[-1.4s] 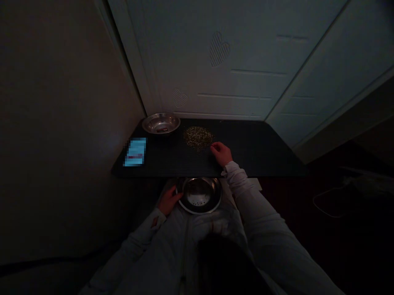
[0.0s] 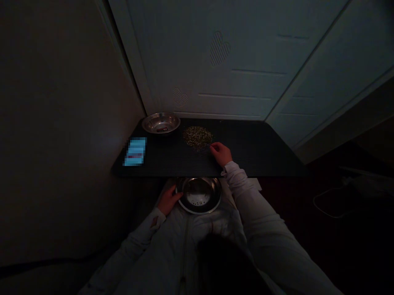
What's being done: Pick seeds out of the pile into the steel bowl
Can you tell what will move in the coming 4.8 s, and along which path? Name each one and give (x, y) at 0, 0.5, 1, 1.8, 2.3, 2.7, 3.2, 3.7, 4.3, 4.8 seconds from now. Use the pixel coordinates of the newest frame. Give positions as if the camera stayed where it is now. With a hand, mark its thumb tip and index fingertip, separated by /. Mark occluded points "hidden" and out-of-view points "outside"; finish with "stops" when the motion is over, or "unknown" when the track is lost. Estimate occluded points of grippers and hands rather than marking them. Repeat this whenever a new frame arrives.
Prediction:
clear plastic scraper: (203, 148) (203, 148) (202, 150) (199, 157) (198, 160) (197, 163) (197, 164) (197, 165) stops
right hand: (211, 148)/(210, 147) (211, 147)/(210, 147) (210, 149)/(209, 149) (207, 156)/(207, 155) (206, 159)/(205, 157) (206, 161)/(205, 159) (206, 162)/(205, 161) (206, 163)/(205, 162) (205, 165)/(205, 165) (205, 166)/(205, 165)

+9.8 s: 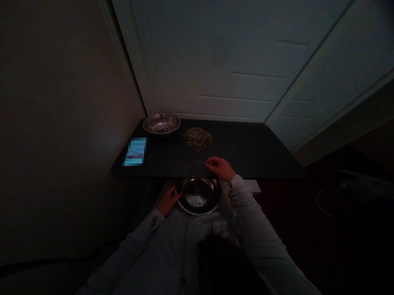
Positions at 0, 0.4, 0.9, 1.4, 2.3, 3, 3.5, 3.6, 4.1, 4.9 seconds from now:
clear plastic scraper: (197, 168) (198, 168) (197, 168) (198, 167) (198, 165) (211, 151) (213, 143) (212, 143) (206, 145) (204, 146)
right hand: (206, 166)/(206, 165) (206, 165)/(206, 165) (206, 165)/(206, 165) (206, 165)/(206, 165) (207, 164)/(207, 164) (221, 151)/(222, 151) (221, 143)/(222, 141) (220, 144)/(220, 141) (214, 145)/(214, 142) (212, 146)/(211, 143)

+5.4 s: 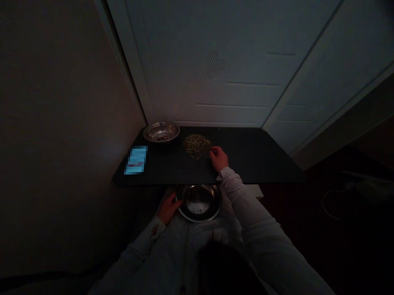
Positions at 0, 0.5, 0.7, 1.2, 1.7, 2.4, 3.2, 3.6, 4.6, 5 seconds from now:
clear plastic scraper: (203, 152) (203, 153) (202, 153) (200, 153) (199, 153) (199, 154) (197, 153) (198, 154) (196, 155) (194, 156)
right hand: (211, 152)/(210, 149) (211, 153)/(210, 150) (210, 153)/(210, 150) (208, 154)/(208, 151) (207, 155)/(207, 152) (207, 155)/(206, 153) (206, 156)/(205, 153) (206, 156)/(205, 153) (203, 160)/(202, 158) (201, 159)/(200, 158)

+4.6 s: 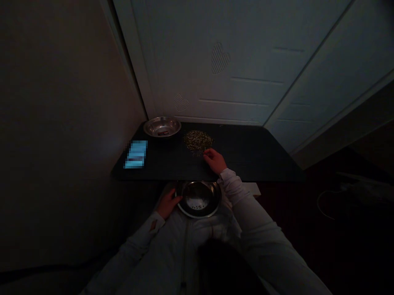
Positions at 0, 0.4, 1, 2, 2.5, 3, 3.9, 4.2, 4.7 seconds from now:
clear plastic scraper: (196, 152) (194, 153) (189, 157) (189, 164) (189, 166) stops
right hand: (204, 156)/(203, 155) (202, 155)/(201, 154) (197, 160)/(196, 158) (196, 163)/(195, 161) stops

